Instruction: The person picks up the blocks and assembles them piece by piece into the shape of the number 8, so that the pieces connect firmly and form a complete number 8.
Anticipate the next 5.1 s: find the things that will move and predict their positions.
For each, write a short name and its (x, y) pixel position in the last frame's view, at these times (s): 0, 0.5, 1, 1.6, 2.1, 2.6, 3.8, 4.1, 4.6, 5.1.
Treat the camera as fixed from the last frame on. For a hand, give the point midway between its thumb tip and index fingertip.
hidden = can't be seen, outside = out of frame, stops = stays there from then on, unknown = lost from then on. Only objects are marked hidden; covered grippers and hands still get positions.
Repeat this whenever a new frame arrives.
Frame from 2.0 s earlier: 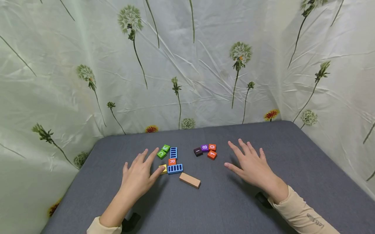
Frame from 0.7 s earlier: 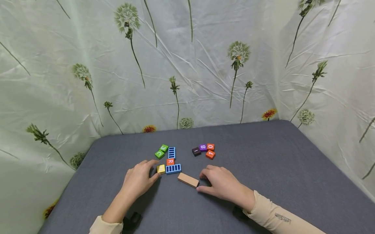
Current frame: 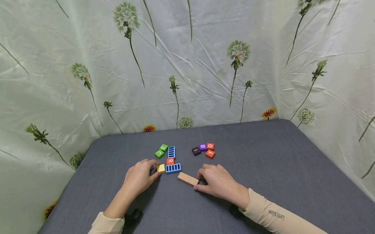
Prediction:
plain wooden block: (188, 179) (189, 180) (193, 181) (199, 183) stops
yellow square tile: (161, 168) (161, 169) (160, 169) (160, 169) (160, 169) (160, 172) (177, 178) (178, 175) (181, 175) (184, 175)
blue ladder-patterned block: (173, 168) (173, 168) (173, 168) (173, 168) (173, 168) (173, 168) (176, 168) (176, 166) (178, 163) (179, 163)
left hand: (156, 171) (156, 172) (156, 173) (156, 172) (156, 174) (158, 176) (173, 184) (173, 180) (178, 179) (181, 180)
right hand: (195, 186) (197, 187) (201, 186) (207, 185) stops

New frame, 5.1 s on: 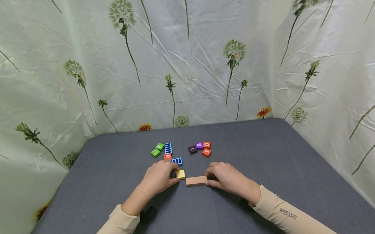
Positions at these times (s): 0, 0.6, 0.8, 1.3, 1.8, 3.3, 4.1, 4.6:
right hand: (204, 183) (204, 183) (204, 183) (204, 183) (204, 183) (208, 153) stops

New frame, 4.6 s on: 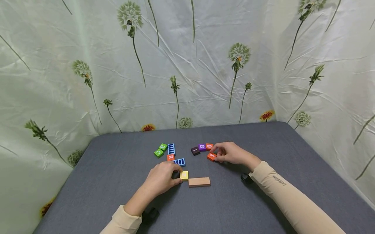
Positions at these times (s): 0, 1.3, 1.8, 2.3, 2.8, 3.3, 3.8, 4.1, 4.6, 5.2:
orange number 1 tile: (212, 157) (213, 160) (213, 161) (213, 165) (211, 168) (211, 171) stops
right hand: (212, 157) (214, 161) (215, 163) (214, 167) (213, 170) (213, 173) stops

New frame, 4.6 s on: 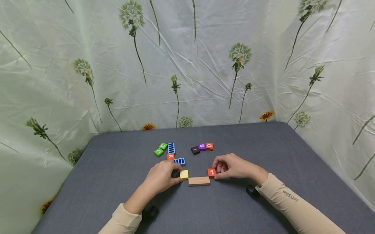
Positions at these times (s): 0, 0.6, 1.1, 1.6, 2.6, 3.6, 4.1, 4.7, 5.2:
left hand: (180, 178) (180, 179) (180, 179) (180, 178) (186, 149) (202, 147) stops

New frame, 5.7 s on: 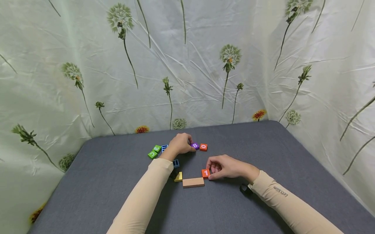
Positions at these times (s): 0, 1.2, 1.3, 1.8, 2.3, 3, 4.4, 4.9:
purple number 8 tile: (195, 146) (191, 150) (190, 151) (187, 162) (184, 174) (182, 189) (180, 192) (179, 192)
left hand: (192, 149) (188, 153) (187, 155) (183, 166) (180, 178) (177, 193) (175, 197) (175, 196)

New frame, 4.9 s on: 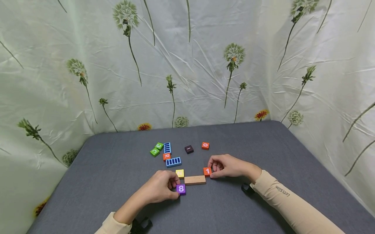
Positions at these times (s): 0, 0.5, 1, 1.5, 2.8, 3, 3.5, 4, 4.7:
left hand: (177, 193) (177, 193) (176, 193) (175, 186) (175, 177) (176, 175) (177, 183) (179, 193) (178, 194)
right hand: (209, 174) (209, 174) (209, 174) (209, 174) (208, 174) (208, 174) (208, 171) (211, 159) (207, 147)

